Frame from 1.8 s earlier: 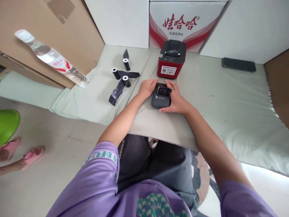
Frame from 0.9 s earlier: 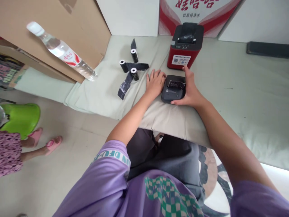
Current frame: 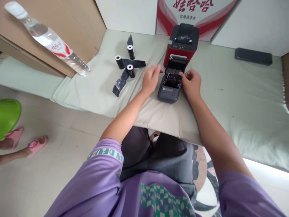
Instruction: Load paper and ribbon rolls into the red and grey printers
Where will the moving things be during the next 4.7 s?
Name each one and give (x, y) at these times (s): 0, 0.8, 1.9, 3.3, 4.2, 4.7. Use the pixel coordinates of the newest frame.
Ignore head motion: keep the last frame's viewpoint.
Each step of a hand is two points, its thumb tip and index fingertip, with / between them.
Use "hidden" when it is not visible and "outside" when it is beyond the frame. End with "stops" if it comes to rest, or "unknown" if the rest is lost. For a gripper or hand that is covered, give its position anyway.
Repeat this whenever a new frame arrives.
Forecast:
grey portable printer: (170, 88) (170, 90) (169, 88) (168, 94) (171, 90) (171, 88)
black ribbon roll with dark core: (173, 80) (174, 81) (144, 59) stops
black roll with white core: (120, 62) (120, 62) (120, 62) (175, 79) (174, 85) hidden
left hand: (157, 65)/(163, 73) (170, 84)/(171, 85) (119, 51)/(115, 45) (171, 83)/(181, 75) (177, 81)/(173, 82) (174, 82)/(169, 80)
right hand: (183, 71)/(182, 76) (183, 70)/(184, 76) (179, 72)/(183, 72) (185, 70)/(181, 70) (191, 68)/(181, 63) (191, 70)/(180, 70)

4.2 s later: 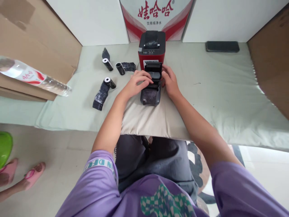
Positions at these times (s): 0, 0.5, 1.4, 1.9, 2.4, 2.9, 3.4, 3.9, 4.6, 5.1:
grey portable printer: (151, 93) (150, 91) (150, 93) (150, 92) (150, 91) (152, 92) (159, 88) (162, 84) stops
left hand: (153, 84)/(152, 85) (149, 86)/(147, 84) (149, 86)/(151, 75) (148, 87)/(150, 77) (142, 85)/(149, 76) (140, 86)/(150, 76) (148, 84)/(155, 73) (153, 77)/(155, 66) (154, 87)/(160, 73) (157, 87)/(162, 77)
right hand: (161, 70)/(155, 66) (162, 72)/(155, 73) (152, 85)/(151, 78) (153, 84)/(153, 77) (157, 81)/(157, 76) (143, 101)/(162, 83) (149, 99)/(169, 82) (153, 96)/(172, 75) (156, 95)/(167, 74) (155, 94)/(166, 77)

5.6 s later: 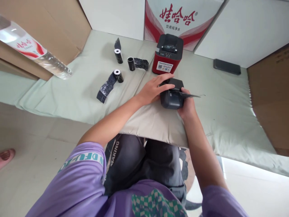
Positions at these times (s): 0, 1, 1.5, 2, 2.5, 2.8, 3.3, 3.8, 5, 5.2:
grey portable printer: (172, 95) (174, 92) (174, 93) (173, 92) (195, 68) (192, 68) (193, 72) stops
red printer with black lid: (168, 55) (168, 55) (168, 55) (168, 55) (168, 55) (168, 55) (169, 56) (169, 62) (165, 85) (164, 85)
left hand: (165, 92)/(175, 85) (167, 85)/(168, 80) (166, 82)/(167, 79) (166, 85)/(167, 81) (159, 78)/(159, 74) (159, 80)/(161, 78) (158, 58)/(155, 51) (164, 65)/(160, 57) (150, 84)/(152, 81) (146, 81)/(149, 86)
right hand: (183, 86)/(173, 87) (183, 86)/(178, 88) (179, 97)/(178, 90) unknown

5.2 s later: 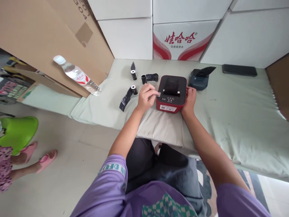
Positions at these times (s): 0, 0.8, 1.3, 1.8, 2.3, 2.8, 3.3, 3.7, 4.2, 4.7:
left hand: (156, 93)/(159, 96) (159, 89)/(156, 96) (159, 89)/(155, 97) (156, 91)/(156, 97) (154, 89)/(157, 94) (154, 89)/(157, 94) (156, 91)/(158, 94) (161, 92)/(161, 94) (160, 87)/(165, 88) (166, 91)/(167, 91)

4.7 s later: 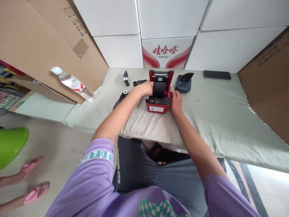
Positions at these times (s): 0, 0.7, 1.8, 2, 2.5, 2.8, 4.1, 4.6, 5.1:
black roll with white core and long tail: (126, 94) (126, 94) (126, 94) (126, 94) (127, 95) (134, 78) (157, 93) (158, 95) (159, 97)
black roll with white core and wide tail: (159, 90) (159, 93) (113, 85) (115, 91) hidden hidden (115, 91) stops
left hand: (155, 95)/(156, 95) (158, 96)/(158, 97) (122, 86)/(115, 86) (120, 94)/(116, 92) (129, 95)/(128, 91) (135, 81)/(133, 78) (156, 95)/(159, 94) (153, 88)/(154, 92) (155, 97)/(154, 99)
right hand: (173, 90)/(170, 94) (172, 89)/(170, 95) (172, 88)/(170, 95) (172, 88)/(170, 95) (172, 88)/(170, 95) (172, 88)/(170, 95) (172, 89)/(170, 95) (171, 88)/(169, 86) unknown

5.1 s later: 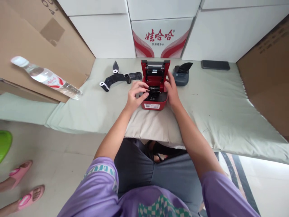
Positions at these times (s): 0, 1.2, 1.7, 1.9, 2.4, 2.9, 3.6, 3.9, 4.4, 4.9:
grey portable printer: (181, 76) (181, 76) (181, 76) (181, 76) (181, 76) (181, 76) (180, 75) (186, 74) (161, 103) (157, 104)
red printer with black lid: hidden (153, 91) (153, 92) (153, 92) (153, 89) (156, 70) (155, 73) stops
left hand: (149, 92)/(149, 94) (140, 82)/(144, 75) (143, 87)/(145, 78) (143, 87)/(145, 78) (145, 92)/(148, 80) (149, 72)/(152, 66) (143, 71)/(143, 82) (153, 74)/(145, 82) (152, 75)/(146, 83) (152, 77)/(148, 84)

